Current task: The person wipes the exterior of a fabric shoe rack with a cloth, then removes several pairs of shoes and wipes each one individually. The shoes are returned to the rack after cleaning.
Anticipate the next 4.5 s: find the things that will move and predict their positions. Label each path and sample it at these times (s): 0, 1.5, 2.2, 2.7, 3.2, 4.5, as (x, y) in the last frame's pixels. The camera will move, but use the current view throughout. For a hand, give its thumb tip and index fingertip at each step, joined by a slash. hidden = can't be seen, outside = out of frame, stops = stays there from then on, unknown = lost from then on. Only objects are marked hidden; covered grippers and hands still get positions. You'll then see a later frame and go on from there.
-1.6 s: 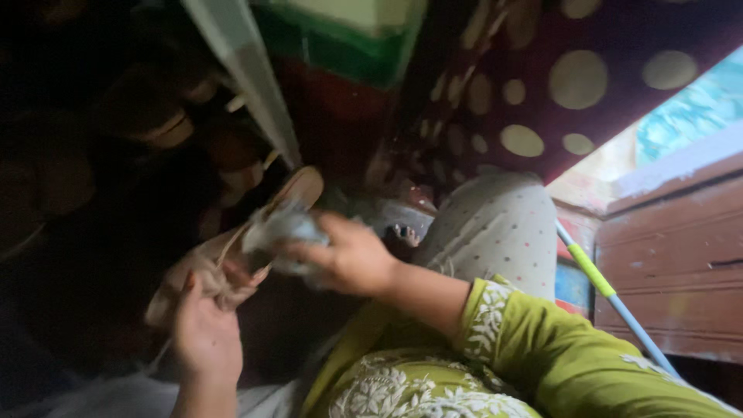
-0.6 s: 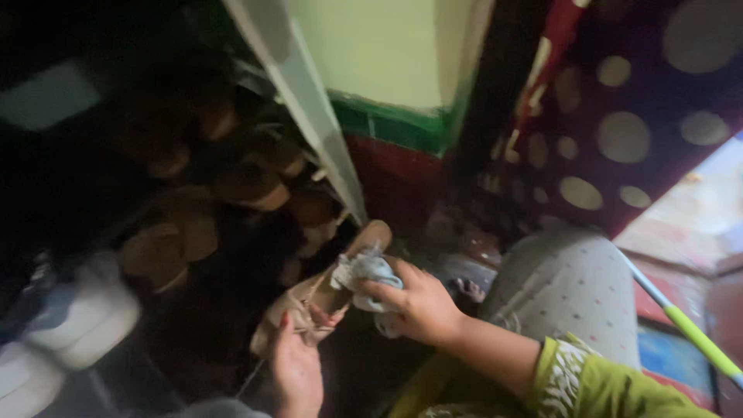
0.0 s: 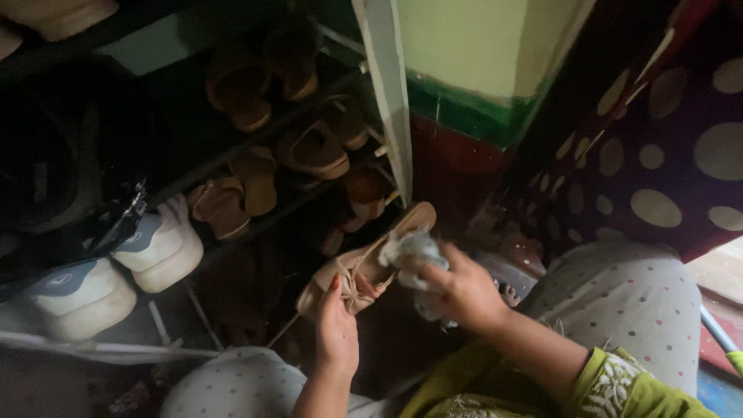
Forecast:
pale blue cloth: (416, 265) (413, 267) (429, 249) stops
right hand: (430, 296)/(410, 261) (430, 298)/(408, 262) (437, 275)/(420, 241) (444, 273)/(426, 238) (440, 275)/(424, 240) (436, 275)/(421, 242)

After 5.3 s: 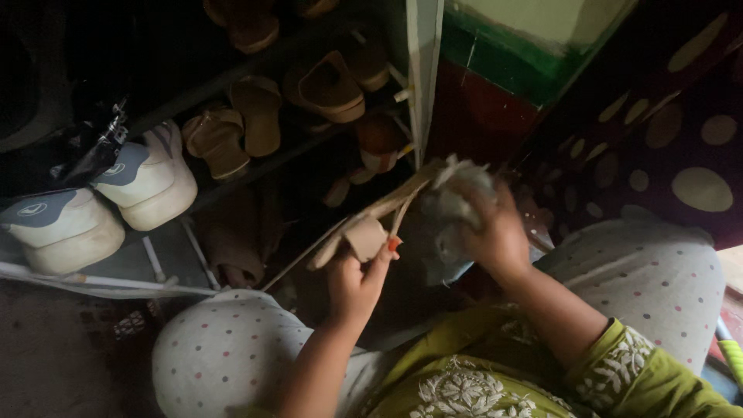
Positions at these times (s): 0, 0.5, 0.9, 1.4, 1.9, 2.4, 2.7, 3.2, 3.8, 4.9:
beige sandal with bow and heel strap: (377, 215) (380, 244) (381, 245) (380, 242) (374, 235) (372, 235) (369, 239) (369, 236) (370, 236) (359, 214)
pale blue cloth: (455, 209) (465, 190) (451, 197) (450, 201) (443, 203) (446, 209) (431, 214) (430, 215) (435, 221) (412, 205)
left hand: (391, 245)/(393, 244) (395, 265)/(386, 238) (367, 249)/(385, 235) (399, 262)/(396, 241) (398, 256)/(392, 233) (400, 252)/(400, 236) (397, 255)/(397, 236) (397, 255)/(395, 238) (399, 255)/(395, 239) (387, 225)/(376, 221)
right hand: (462, 226)/(454, 185) (469, 224)/(457, 183) (462, 235)/(454, 204) (459, 237)/(445, 202) (454, 237)/(435, 200) (451, 236)/(439, 196) (446, 249)/(424, 212) (444, 251)/(419, 215) (450, 245)/(423, 208) (418, 231)/(405, 190)

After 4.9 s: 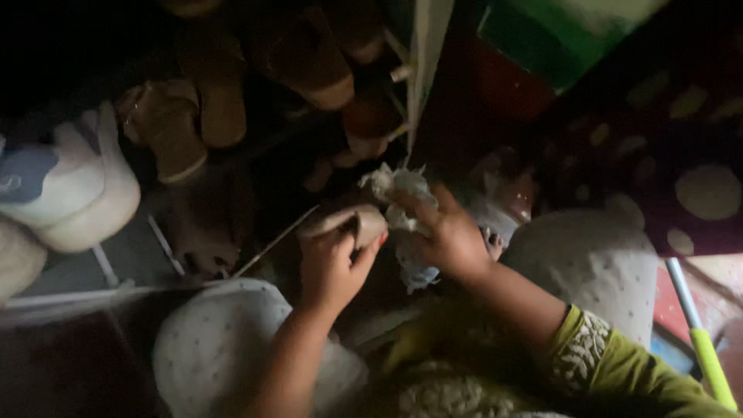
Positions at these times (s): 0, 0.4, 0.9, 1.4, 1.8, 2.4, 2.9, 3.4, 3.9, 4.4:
beige sandal with bow and heel strap: (346, 223) (354, 231) (350, 308) (369, 308) (347, 357) outside (243, 372) (165, 325) (98, 293) hidden
pale blue cloth: (406, 209) (393, 208) (391, 271) (422, 293) (447, 371) outside (297, 323) (222, 271) (179, 248) (170, 253)
fabric-covered shoe rack: (186, 110) (186, 110) (186, 110) (186, 110) (186, 110) (186, 110) (186, 110) (186, 110) (186, 110) (157, 94)
left hand: (379, 237)/(365, 231) (385, 237)/(365, 248) (381, 303)/(371, 306) (408, 309)/(393, 322) (391, 351)/(378, 343) outside/(360, 381) (285, 329)/(268, 310) (158, 257)/(169, 261) (78, 224)/(95, 245) (26, 250)/(66, 215)
right hand: (413, 237)/(400, 192) (402, 243)/(391, 204) (400, 311)/(387, 266) (423, 322)/(413, 285) (442, 386)/(433, 352) outside (315, 341)/(302, 298) (310, 155)/(295, 164) (345, 176)/(337, 174) (345, 167)/(341, 166)

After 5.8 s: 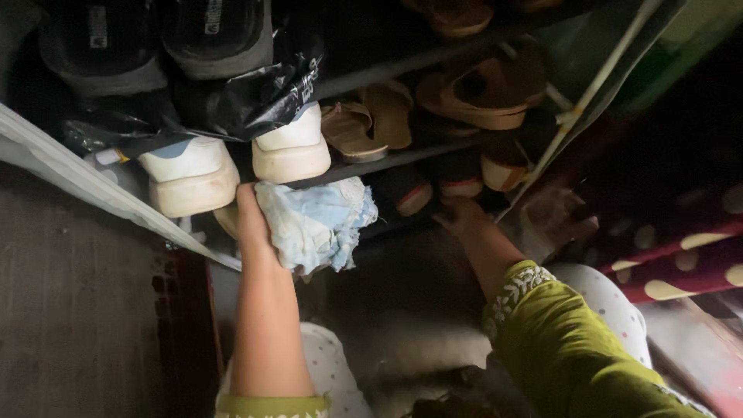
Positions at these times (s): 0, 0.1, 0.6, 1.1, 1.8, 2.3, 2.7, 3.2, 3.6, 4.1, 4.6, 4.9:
beige sandal with bow and heel strap: (228, 218) (225, 220) (212, 230) (210, 238) (264, 313) (320, 375) (328, 367) (329, 371) (332, 369) (340, 369) (447, 411) outside
pale blue cloth: (316, 221) (314, 222) (303, 232) (300, 242) (347, 301) (395, 356) (393, 363) (394, 362) (399, 364) (408, 361) outside outside
white sneaker with blue heel: (189, 174) (185, 178) (160, 188) (159, 193) (222, 286) (298, 361) (304, 340) (313, 350) stops
white sneaker with blue heel: (290, 145) (284, 149) (247, 163) (233, 145) (332, 308) outside outside outside stops
fabric-covered shoe rack: (337, 110) (330, 112) (297, 121) (299, 103) (388, 220) outside (519, 402) (502, 408) (507, 412) stops
left hand: (251, 181)/(267, 180) (247, 183)/(267, 182) (239, 189)/(260, 194) (236, 200)/(258, 205) (279, 274)/(302, 265) (333, 340)/(340, 325) (347, 335)/(347, 330) (345, 339)/(349, 335) (353, 337)/(362, 333) (362, 335)/(367, 330) (485, 384)/(491, 378) outside
right hand: (442, 200)/(439, 196) (442, 197)/(438, 194) (431, 206)/(431, 197) (426, 212)/(425, 207) (463, 236)/(455, 234) (506, 294)/(493, 297) (509, 301)/(492, 302) (504, 308)/(494, 301) (505, 316)/(500, 305) (496, 329)/(485, 326) outside outside

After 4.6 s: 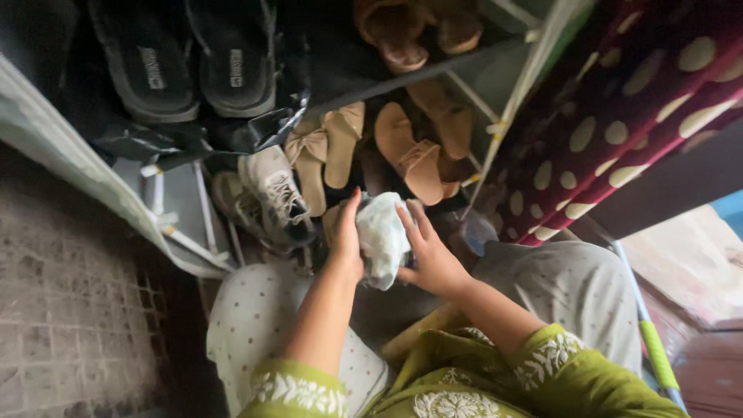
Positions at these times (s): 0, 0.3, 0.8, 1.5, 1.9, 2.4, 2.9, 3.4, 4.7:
beige sandal with bow and heel strap: (334, 223) (389, 199) (319, 238) (434, 181) (314, 225) (360, 219) (356, 216) (335, 214) (379, 225)
pale blue cloth: (383, 238) (432, 223) (395, 193) (335, 219) (384, 200) (431, 172) (417, 171) (407, 174) (471, 181)
left hand: (356, 195)/(367, 204) (378, 210)/(389, 196) (361, 240)/(368, 212) (348, 232)/(338, 204) (379, 244)/(369, 220) (397, 241)/(393, 214) (385, 238)/(387, 215) (364, 233)/(361, 203) (361, 221)/(391, 212)
right hand: (398, 270)/(401, 207) (466, 238)/(459, 190) (446, 208)/(411, 186) (378, 255)/(368, 196) (391, 235)/(426, 160) (446, 198)/(437, 136) (444, 202)/(423, 145) (430, 204)/(423, 148) (475, 218)/(483, 164)

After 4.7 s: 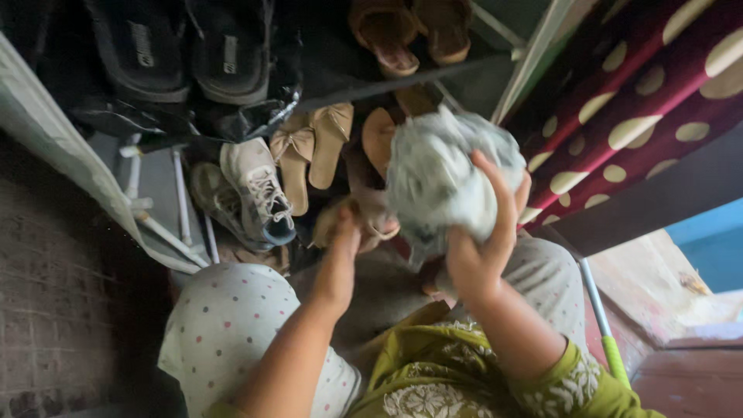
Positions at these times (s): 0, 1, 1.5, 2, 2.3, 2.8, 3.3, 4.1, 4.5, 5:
beige sandal with bow and heel strap: (360, 223) (387, 226) (381, 225) (372, 223) (337, 236) (338, 234) (351, 227) (353, 204) (358, 186) (352, 176)
pale blue cloth: (450, 180) (430, 191) (429, 182) (428, 187) (388, 217) (379, 222) (392, 220) (419, 196) (392, 222) (372, 235)
left hand: (343, 217)/(373, 211) (376, 224)/(396, 225) (353, 223)/(392, 221) (346, 229)/(369, 214) (342, 227)/(378, 216) (350, 218)/(375, 208) (351, 206)/(373, 221) (278, 203)/(373, 176) (259, 205)/(356, 169) (224, 209)/(329, 164)
right hand: (453, 216)/(463, 163) (433, 214)/(443, 182) (437, 216)/(435, 176) (429, 213)/(438, 177) (406, 246)/(400, 203) (380, 254)/(389, 214) (405, 245)/(399, 208) (432, 221)/(424, 184) (410, 246)/(381, 211) (395, 268)/(358, 233)

